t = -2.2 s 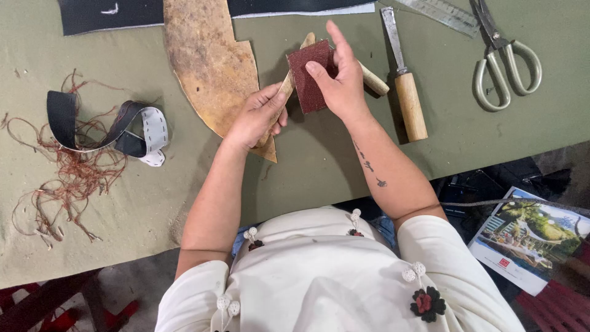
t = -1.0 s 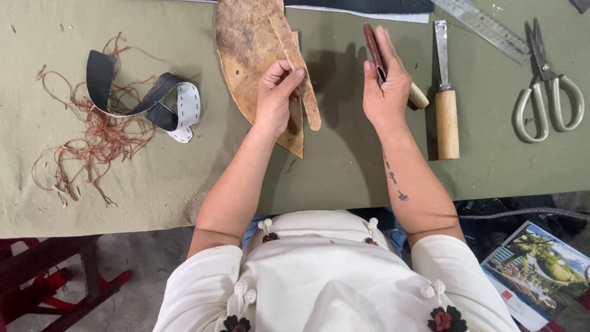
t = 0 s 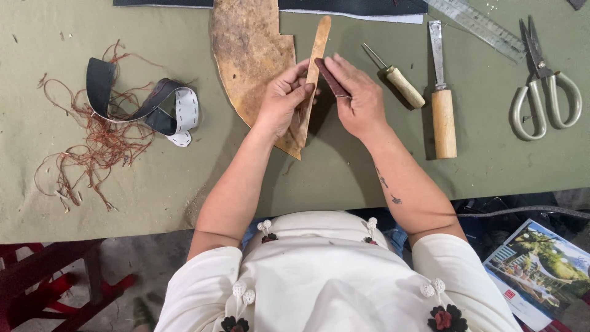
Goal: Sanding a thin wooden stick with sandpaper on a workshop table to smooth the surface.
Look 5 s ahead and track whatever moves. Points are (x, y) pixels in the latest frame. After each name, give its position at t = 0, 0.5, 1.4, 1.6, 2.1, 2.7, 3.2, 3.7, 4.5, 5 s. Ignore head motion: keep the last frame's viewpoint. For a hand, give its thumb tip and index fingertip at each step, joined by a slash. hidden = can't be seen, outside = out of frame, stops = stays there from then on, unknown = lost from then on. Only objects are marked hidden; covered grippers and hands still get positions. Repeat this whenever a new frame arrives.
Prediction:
thin tan wooden stick: (313, 78) (309, 75) (308, 93) (308, 94) (313, 89) (317, 88) (317, 94) (317, 85) stops
folded reddish-brown sandpaper: (333, 79) (330, 79) (345, 73) (333, 84) (341, 78) (343, 76) (338, 80) (349, 69) (356, 65) (350, 70)
left hand: (314, 86)/(314, 59) (304, 77)/(313, 61) (312, 87)/(320, 69) (313, 90)/(322, 70) (318, 90)/(324, 68) (321, 99)/(326, 71) (326, 106)/(331, 84) (325, 104)/(329, 66) (323, 107)/(329, 72) (323, 107)/(325, 74)
right hand: (344, 90)/(329, 61) (327, 89)/(326, 60) (333, 82)/(354, 43) (322, 92)/(343, 48) (331, 85)/(352, 43) (333, 80)/(360, 39) (327, 87)/(350, 44) (339, 75)/(365, 32) (347, 70)/(378, 28) (341, 74)/(369, 34)

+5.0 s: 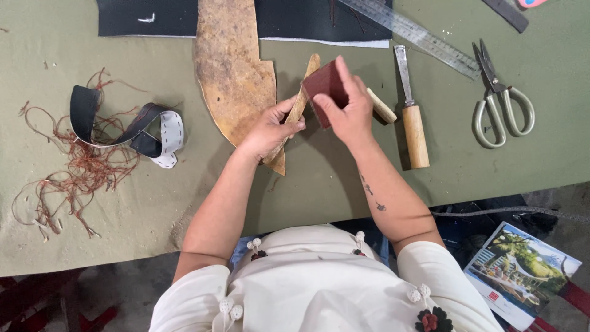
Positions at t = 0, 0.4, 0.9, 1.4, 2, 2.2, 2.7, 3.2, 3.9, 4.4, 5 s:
folded reddish-brown sandpaper: (326, 91) (314, 101) (335, 85) (317, 99) (327, 92) (311, 103) (320, 97) (335, 87) (326, 93) stops
left hand: (304, 126)/(304, 95) (309, 123)/(308, 91) (305, 125)/(310, 96) (305, 126)/(313, 104) (306, 126)/(312, 99) (303, 125)/(310, 113) (307, 125)/(315, 104) (307, 127)/(315, 100) (310, 127)/(318, 100) (310, 129)/(316, 98) (309, 129)/(311, 100)
right hand: (318, 95)/(341, 60) (305, 107)/(325, 69) (326, 88)/(353, 52) (311, 107)/(327, 66) (317, 97)/(339, 60) (304, 112)/(319, 72) (310, 103)/(330, 66) (326, 91)/(353, 56) (319, 99)/(341, 61) (315, 96)/(338, 62) (311, 102)/(334, 65)

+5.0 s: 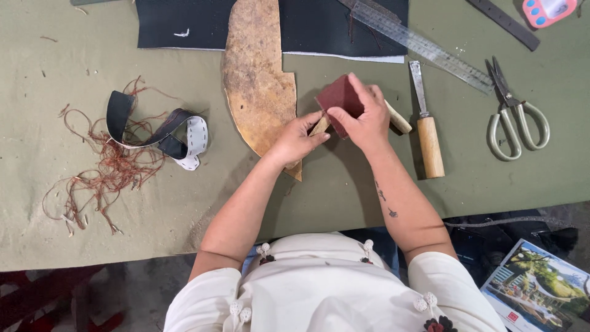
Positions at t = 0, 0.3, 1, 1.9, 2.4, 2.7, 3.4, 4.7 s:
thin tan wooden stick: (320, 125) (320, 125) (320, 110) (309, 104) (314, 111) (314, 120) stops
folded reddish-brown sandpaper: (340, 104) (341, 104) (340, 107) (335, 110) (338, 109) (330, 119) (342, 106) (335, 110)
left hand: (325, 137)/(328, 109) (329, 134)/(328, 106) (316, 114)/(325, 109) (305, 105)/(315, 101) (311, 110)/(316, 107) (316, 113)/(322, 108) stops
right hand: (329, 110)/(352, 76) (329, 109)/(352, 74) (328, 107)/(335, 93) (326, 111)/(336, 104) (334, 108)/(339, 102) (326, 116)/(330, 106) (334, 108)/(349, 76) (329, 112)/(342, 82)

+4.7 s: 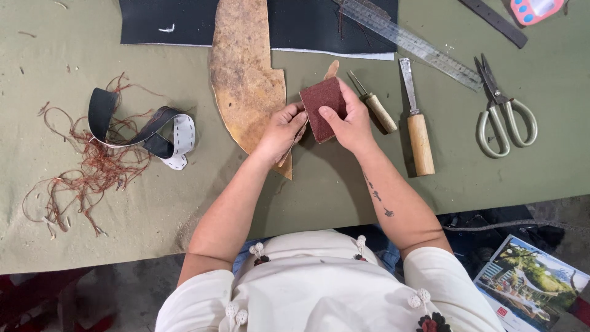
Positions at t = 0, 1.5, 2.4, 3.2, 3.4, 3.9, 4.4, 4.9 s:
folded reddish-brown sandpaper: (324, 109) (338, 101) (326, 108) (327, 107) (342, 98) (337, 101) (329, 107) (341, 99)
left hand: (309, 114)/(315, 103) (316, 133)/(316, 100) stops
right hand: (319, 111)/(331, 80) (332, 98)/(346, 71) (320, 109)/(333, 80) (322, 109)/(335, 80) (335, 96)/(350, 69) (332, 98)/(346, 71) (323, 108)/(338, 79) (337, 97)/(351, 71)

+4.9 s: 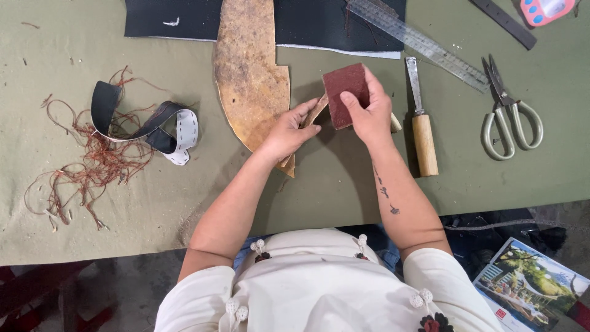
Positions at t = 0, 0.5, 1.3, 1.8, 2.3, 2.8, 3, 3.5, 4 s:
thin tan wooden stick: (316, 111) (317, 109) (316, 110) (308, 119) (307, 118) (313, 113) (308, 118) stops
folded reddish-brown sandpaper: (347, 96) (349, 95) (346, 95) (328, 107) (328, 108) (339, 100) (329, 107) stops
right hand: (342, 93)/(357, 67) (341, 92)/(359, 65) (339, 93)/(357, 66) (322, 109)/(335, 79) (322, 109)/(335, 80) (332, 98)/(348, 70) (324, 106)/(335, 79) stops

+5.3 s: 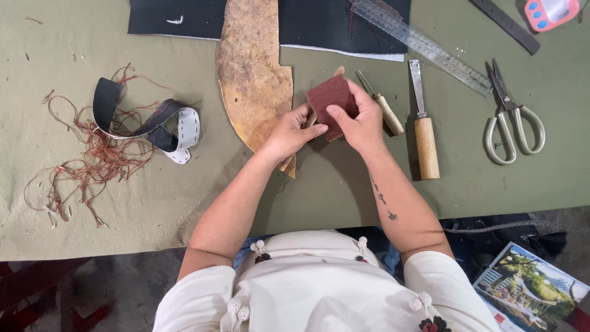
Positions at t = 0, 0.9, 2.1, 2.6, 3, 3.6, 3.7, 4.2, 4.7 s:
thin tan wooden stick: (312, 119) (313, 117) (305, 122) (311, 125) (334, 109) (344, 101) (342, 99) stops
folded reddish-brown sandpaper: (334, 107) (337, 104) (326, 112) (327, 117) (355, 96) (346, 99) (340, 104) (337, 108) (339, 110)
left hand: (331, 126)/(330, 101) (332, 129)/(329, 100) (328, 125)/(328, 110) (329, 141)/(331, 119) (322, 127)/(330, 109) (320, 126)/(327, 129) (320, 127)/(327, 128) (319, 125)/(328, 127) (319, 124)/(322, 133)
right hand: (325, 109)/(338, 83) (328, 103)/(341, 76) (319, 114)/(331, 87) (321, 118)/(331, 83) (348, 92)/(358, 81) (331, 104)/(340, 92) (324, 112)/(335, 97) (325, 118)/(333, 104) (328, 117)/(336, 106)

